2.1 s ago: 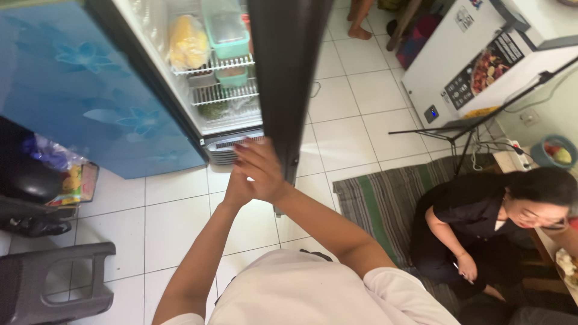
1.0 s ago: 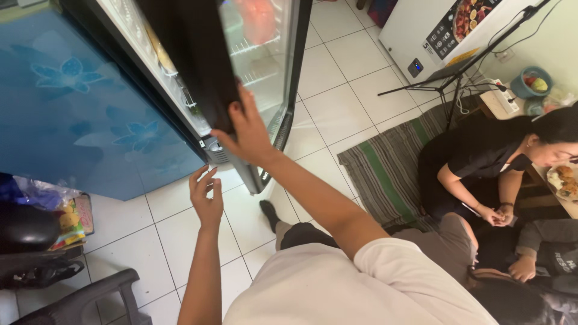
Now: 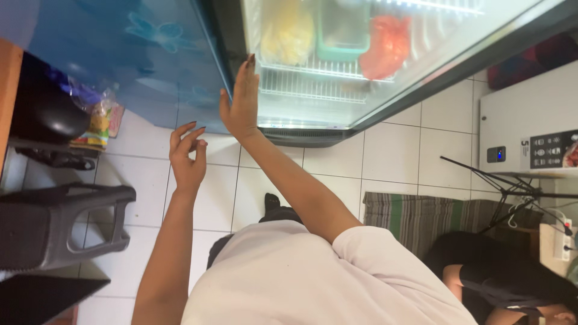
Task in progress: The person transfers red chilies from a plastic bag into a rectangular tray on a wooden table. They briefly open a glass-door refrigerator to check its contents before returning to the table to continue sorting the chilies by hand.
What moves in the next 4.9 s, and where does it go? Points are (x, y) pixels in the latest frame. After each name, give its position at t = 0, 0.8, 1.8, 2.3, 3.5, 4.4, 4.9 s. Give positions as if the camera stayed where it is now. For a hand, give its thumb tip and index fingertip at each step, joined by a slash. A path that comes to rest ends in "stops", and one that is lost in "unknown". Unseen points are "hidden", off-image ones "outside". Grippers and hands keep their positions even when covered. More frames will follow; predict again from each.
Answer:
glass refrigerator door with black frame: (348, 59) (328, 69) hidden hidden hidden hidden hidden
left hand: (203, 141)/(204, 130) (127, 145)/(128, 135) outside outside outside outside outside
right hand: (224, 89)/(247, 62) (208, 87)/(236, 67) outside outside outside outside outside

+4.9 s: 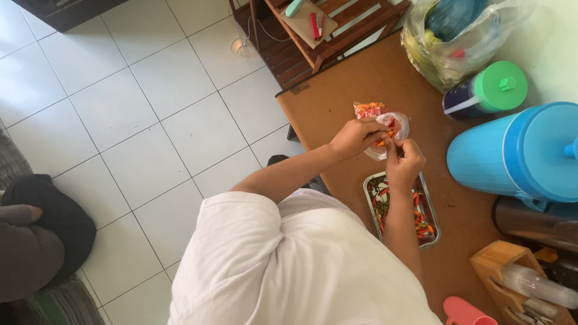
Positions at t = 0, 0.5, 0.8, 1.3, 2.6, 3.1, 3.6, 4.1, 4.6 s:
clear plastic bag of chilies: (383, 126) (378, 115) (389, 122) (383, 112) (421, 130) (417, 140) (409, 141) (399, 150) (389, 145)
left hand: (384, 137)/(388, 130) (383, 138)/(384, 133) (386, 133)/(394, 129) (375, 124)/(388, 112) (392, 145)/(420, 132) (412, 167)/(420, 163) (398, 158)/(403, 153) (406, 164)/(409, 157) (403, 153)/(404, 143)
right hand: (386, 140)/(393, 146) (401, 136)/(404, 147) (414, 144)/(415, 152) (426, 168)/(445, 164) (403, 190)/(408, 191) (411, 171)/(412, 176) (406, 159)/(410, 160) (424, 167)/(426, 171) (403, 191)/(402, 190)

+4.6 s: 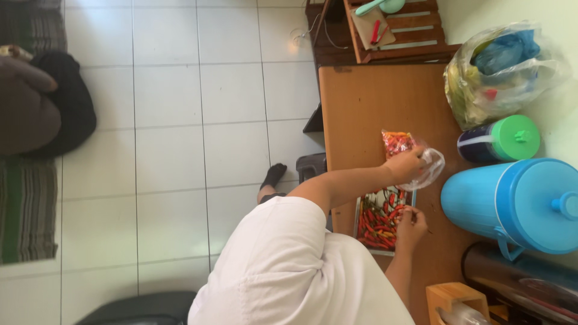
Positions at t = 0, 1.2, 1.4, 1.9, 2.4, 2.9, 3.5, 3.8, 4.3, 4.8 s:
clear plastic bag of chilies: (413, 161) (403, 146) (405, 150) (405, 146) (393, 144) stops
small red chili: hidden hidden hidden (417, 194) (426, 174) (414, 166) (413, 161) (411, 167) (412, 168) (416, 168)
left hand: (420, 174)/(424, 165) (400, 139)/(414, 122) (400, 148)/(414, 130) (405, 156)/(415, 146) (422, 182)/(425, 172) (412, 176)/(415, 170) (414, 167)/(410, 165) (414, 168)/(405, 168) (412, 162)/(410, 162) (414, 168)/(415, 163)
right hand: (408, 208)/(406, 207) (386, 209)/(393, 202) (386, 208)/(393, 201) (412, 196)/(417, 189) (421, 177)/(429, 171) (417, 168)/(423, 164) (407, 176)/(406, 177) (408, 175)/(410, 178) stops

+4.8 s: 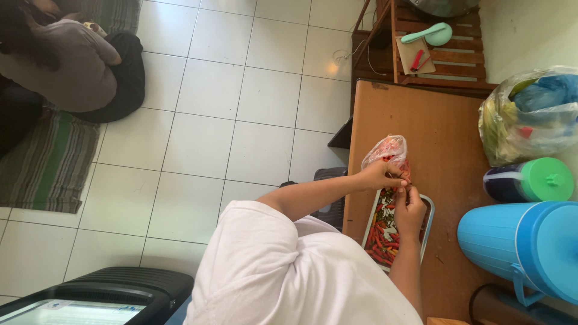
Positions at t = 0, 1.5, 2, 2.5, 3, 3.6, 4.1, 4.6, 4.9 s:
clear plastic bag of chilies: (388, 155) (369, 149) (378, 155) (375, 150) (382, 154) (383, 162) (384, 162) (379, 170) (380, 165)
left hand: (405, 183)/(406, 180) (368, 135)/(373, 130) (375, 171)/(385, 165) (379, 178)/(391, 164) (378, 170)/(385, 156) (380, 169)/(380, 167) (387, 170)/(385, 170) (377, 168)/(379, 163) (370, 160)/(375, 154)
right hand: (401, 186)/(397, 190) (391, 195)/(386, 198) (394, 179)/(387, 181) (379, 170)/(378, 174) (385, 163)/(387, 170) (384, 165)/(381, 173) (392, 167)/(393, 175) (422, 184)/(419, 192) (417, 191)/(414, 198)

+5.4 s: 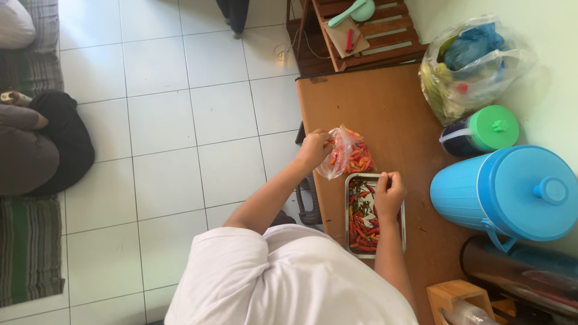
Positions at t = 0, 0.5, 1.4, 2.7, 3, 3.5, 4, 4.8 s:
clear plastic bag of chilies: (346, 153) (341, 150) (313, 151) (317, 146) (323, 145) (307, 127) (298, 121) (294, 116)
small red chili: hidden hidden hidden hidden hidden hidden (331, 169) (320, 152)
left hand: (332, 146)/(332, 140) (336, 141)/(338, 133) (328, 139)/(328, 133) (331, 129)/(332, 125) (324, 128)/(336, 126) (302, 130)/(308, 129) (290, 129)/(297, 128) (317, 151)/(320, 145)
right hand: (384, 173)/(384, 180) (368, 171)/(367, 177) (338, 143)/(343, 152) (346, 148)/(343, 154) (356, 147)/(354, 153) (337, 168)/(343, 165) (329, 172)/(335, 170) (319, 153)/(324, 160)

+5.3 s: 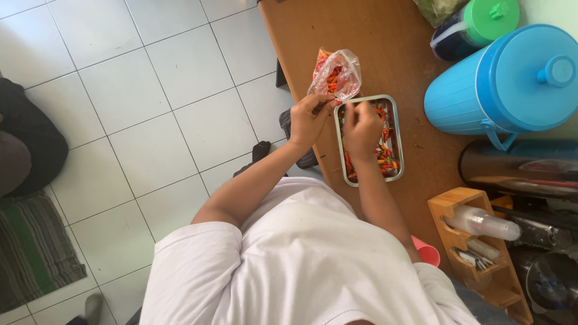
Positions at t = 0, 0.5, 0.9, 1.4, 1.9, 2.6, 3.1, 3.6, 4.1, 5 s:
clear plastic bag of chilies: (336, 75) (347, 69) (354, 67) (345, 76) (345, 76) (340, 92) (351, 84) (331, 47) (325, 36) (344, 55)
small red chili: hidden hidden (370, 118) (387, 103) (384, 107) hidden hidden hidden hidden hidden
left hand: (334, 102)/(332, 97) (334, 85)/(346, 73) (330, 87)/(343, 76) (379, 103)/(385, 88) (380, 106)/(382, 103) (343, 82)/(342, 74) (350, 77)/(360, 62) (337, 24)/(338, 11) (318, 20)/(323, 4) (350, 77)/(356, 63)
right hand: (348, 102)/(354, 116) (389, 124)/(383, 119) (366, 120)/(372, 119) (390, 108)/(392, 108) (383, 109)/(385, 112) (388, 97)/(384, 101) (383, 113)/(379, 113) (386, 111)/(381, 110) (377, 101)/(372, 95) (355, 148)/(363, 128)

